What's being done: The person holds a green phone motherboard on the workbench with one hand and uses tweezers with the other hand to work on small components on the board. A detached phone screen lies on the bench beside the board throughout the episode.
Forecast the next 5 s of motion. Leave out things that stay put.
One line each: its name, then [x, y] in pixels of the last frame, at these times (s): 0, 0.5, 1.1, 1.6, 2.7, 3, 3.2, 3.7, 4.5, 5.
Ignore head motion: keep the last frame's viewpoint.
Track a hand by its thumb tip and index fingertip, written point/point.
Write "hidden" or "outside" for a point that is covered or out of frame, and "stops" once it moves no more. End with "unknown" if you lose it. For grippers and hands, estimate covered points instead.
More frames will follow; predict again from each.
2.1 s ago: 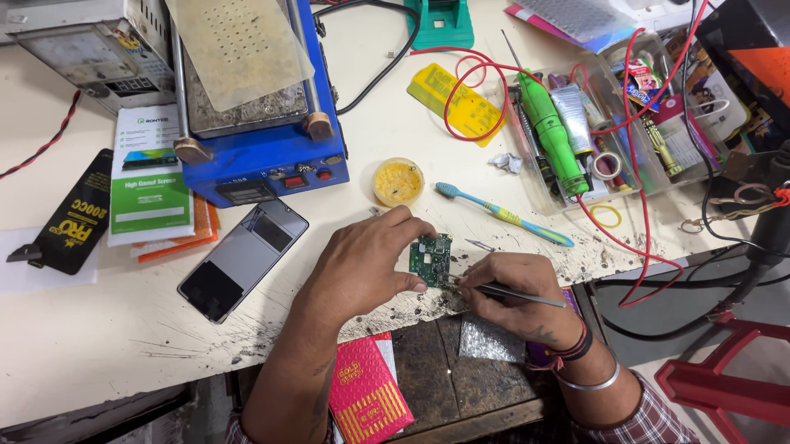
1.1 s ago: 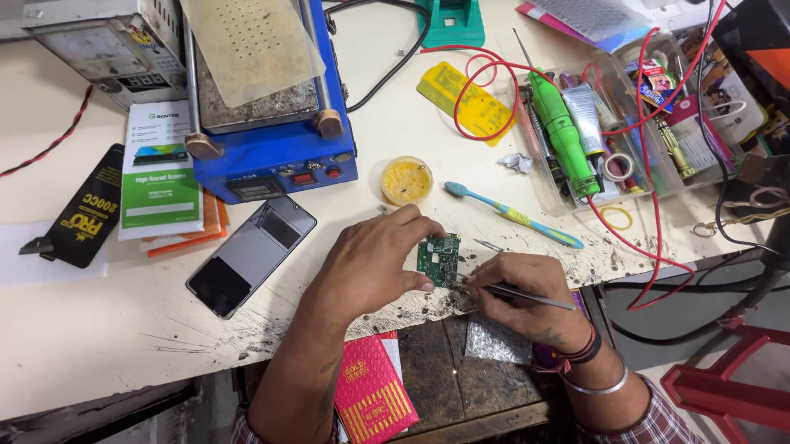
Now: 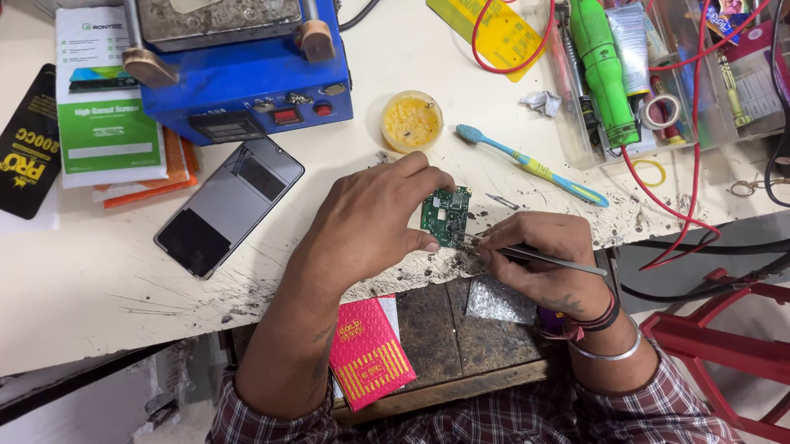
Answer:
metal tweezers: [542, 258] [541, 257] [540, 255] [538, 254] [532, 253] [532, 250] [534, 250] [536, 249] [531, 246] [528, 245]
right hand: [487, 255]/[490, 248] [487, 253]/[492, 247] [486, 253]/[489, 245] [486, 250]/[488, 244] [484, 250]/[487, 244] [483, 249]/[486, 243] [483, 249]/[486, 243] [482, 246]/[485, 237] stops

